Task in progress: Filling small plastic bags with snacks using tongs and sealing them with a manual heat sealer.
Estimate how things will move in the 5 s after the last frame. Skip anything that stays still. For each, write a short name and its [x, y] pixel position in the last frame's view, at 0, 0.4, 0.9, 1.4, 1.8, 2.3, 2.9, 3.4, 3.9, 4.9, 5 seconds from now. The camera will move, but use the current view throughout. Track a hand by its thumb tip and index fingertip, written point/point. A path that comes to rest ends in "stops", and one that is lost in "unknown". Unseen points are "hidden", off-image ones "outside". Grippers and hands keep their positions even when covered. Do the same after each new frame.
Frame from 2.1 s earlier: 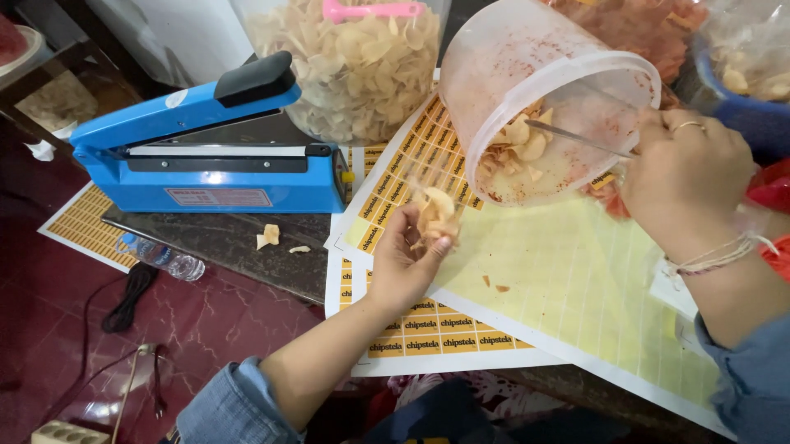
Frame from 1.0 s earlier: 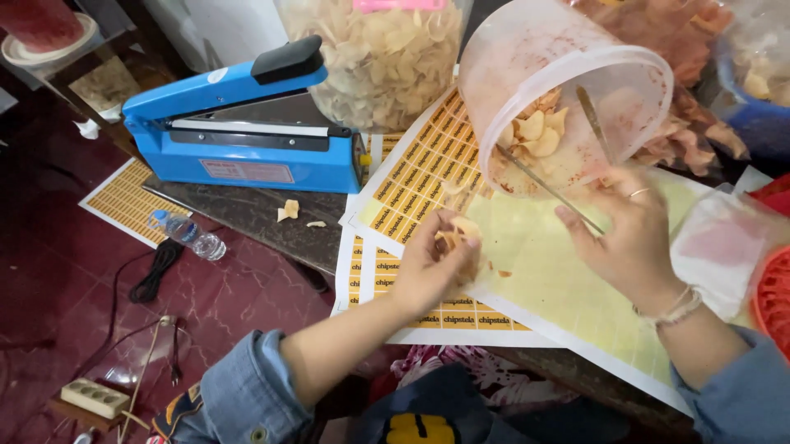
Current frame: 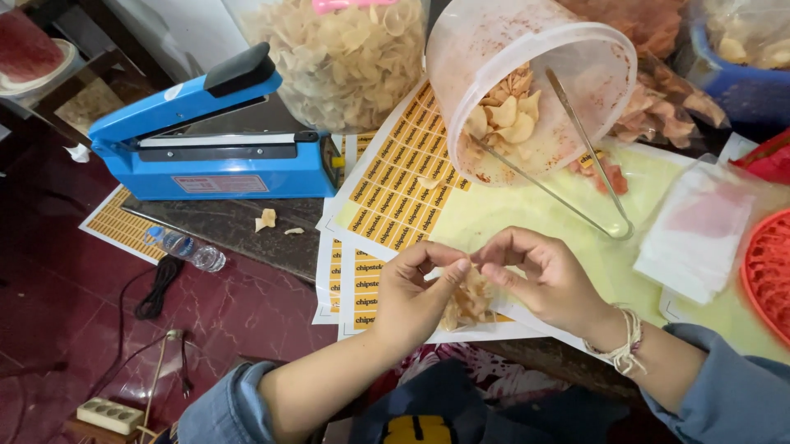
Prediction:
small clear bag of chips: [469, 294] [469, 299] [473, 290] [480, 281] [463, 273] [469, 276] [474, 285] [414, 270] [300, 238] [242, 192] [246, 190]
left hand: [466, 260]/[462, 257] [474, 266]/[468, 265] [497, 313]/[482, 267] [497, 297]/[486, 275] [461, 245]/[460, 252] [462, 245]/[461, 258] [459, 251]/[462, 252] [414, 248]/[407, 245] [270, 206]/[275, 204] [223, 156]/[208, 162] [218, 155]/[203, 162]
right hand: [484, 265]/[482, 266] [479, 276]/[478, 275] [489, 266]/[491, 278] [493, 262]/[497, 270] [476, 276]/[480, 260] [482, 277]/[479, 251] [484, 265]/[480, 260] [427, 251]/[428, 242] [302, 193]/[307, 196] [263, 136]/[281, 131] [266, 107]/[286, 104]

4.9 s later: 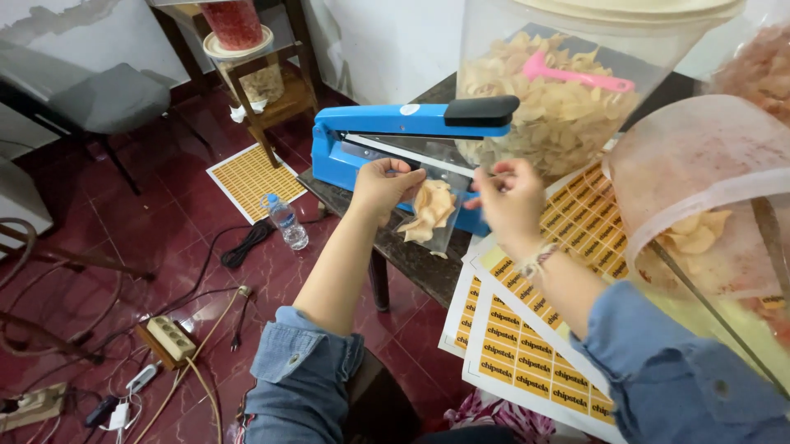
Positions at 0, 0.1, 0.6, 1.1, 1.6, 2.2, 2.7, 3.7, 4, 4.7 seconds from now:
left hand: [424, 171]/[407, 171] [421, 169]/[404, 170] [418, 169]/[398, 173] stops
right hand: [480, 170]/[495, 171] [502, 150]/[518, 152] [461, 105]/[465, 96] [469, 138]/[469, 130] [469, 146]/[468, 136] stops

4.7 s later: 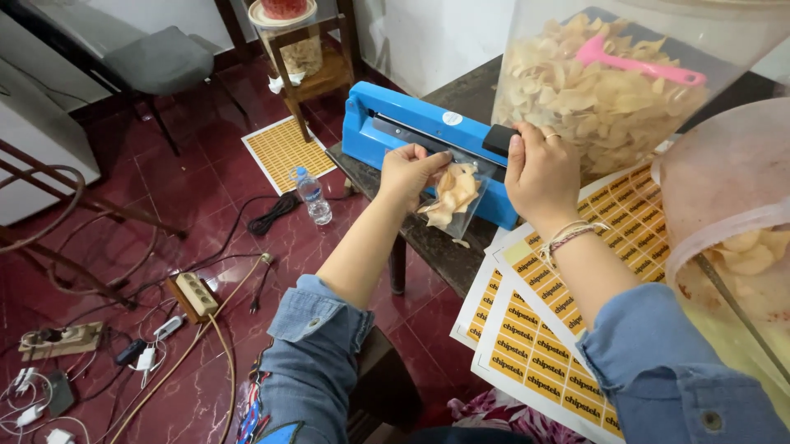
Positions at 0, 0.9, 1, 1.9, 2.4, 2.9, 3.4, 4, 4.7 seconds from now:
small clear bag of chips: [453, 195] [452, 194] [452, 193] [453, 196] [456, 195] [459, 192] [465, 191] [527, 243] [636, 346]
left hand: [450, 156]/[427, 162] [449, 156]/[426, 164] [449, 157]/[425, 163] [450, 157]/[426, 165] [453, 156]/[429, 166] [456, 160]/[430, 165] [462, 156]/[436, 157] [527, 216]/[527, 200] [639, 323]/[638, 308]
right hand: [514, 136]/[514, 126] [513, 136]/[513, 127] [514, 137]/[514, 127] [515, 121]/[511, 113] [592, 112]/[567, 106] [503, 140]/[510, 145] [509, 131]/[515, 138] [601, 202]/[596, 206] [730, 349]/[714, 346]

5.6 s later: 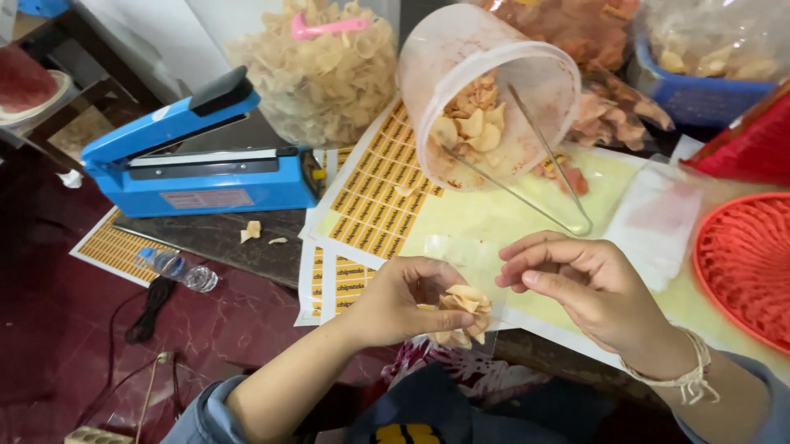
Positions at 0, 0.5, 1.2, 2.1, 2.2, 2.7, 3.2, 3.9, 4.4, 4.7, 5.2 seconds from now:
small clear bag of chips: [462, 306] [502, 323] [430, 278] [223, 203] stops
left hand: [472, 325]/[471, 305] [521, 335]/[507, 310] [448, 284]/[437, 268] [223, 185]/[217, 193] stops
right hand: [523, 279]/[505, 274] [550, 295]/[543, 290] [465, 243]/[464, 245] [200, 76]/[207, 61] [199, 77]/[208, 79] [230, 112]/[232, 108] [235, 118]/[231, 115] [249, 124]/[236, 121] stops

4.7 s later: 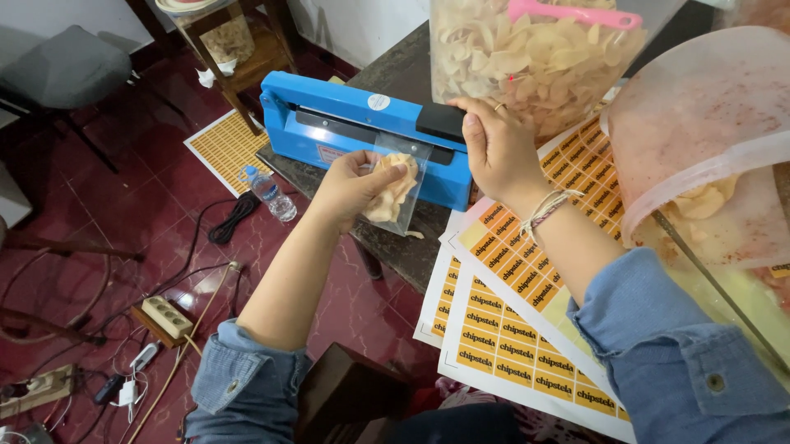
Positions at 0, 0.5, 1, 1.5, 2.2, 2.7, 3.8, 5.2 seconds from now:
small clear bag of chips: [395, 186] [395, 185] [394, 187] [396, 186] [401, 180] [458, 221] outside outside
left hand: [406, 167]/[391, 168] [406, 166]/[391, 167] [408, 167]/[391, 169] [406, 169]/[391, 170] [412, 167]/[397, 168] [470, 238]/[458, 217] outside/[694, 442] outside
right hand: [472, 117]/[450, 104] [472, 116]/[451, 102] [463, 91]/[449, 84] [488, 88]/[475, 86] [436, 107]/[452, 108] [511, 156]/[513, 154] outside outside

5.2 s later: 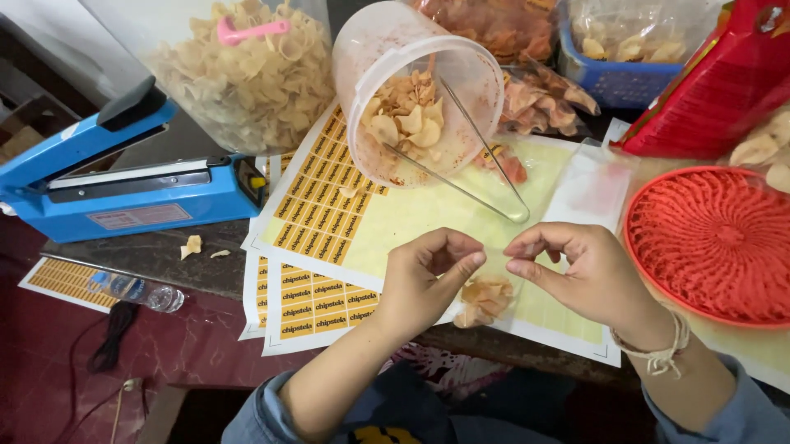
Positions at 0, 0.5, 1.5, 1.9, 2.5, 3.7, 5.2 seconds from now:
small clear bag of chips: [486, 294] [494, 294] [535, 300] [571, 301] [602, 300] outside hidden
left hand: [482, 256]/[480, 253] [489, 257]/[482, 253] [527, 271]/[521, 242] [561, 273]/[556, 249] [600, 329]/[592, 273] [586, 309]/[595, 276] [553, 300]/[563, 271]
right hand: [509, 265]/[506, 253] [514, 265]/[514, 259] [553, 285]/[552, 279] [570, 340]/[566, 304] [601, 329]/[598, 309] outside [647, 238]/[649, 230]

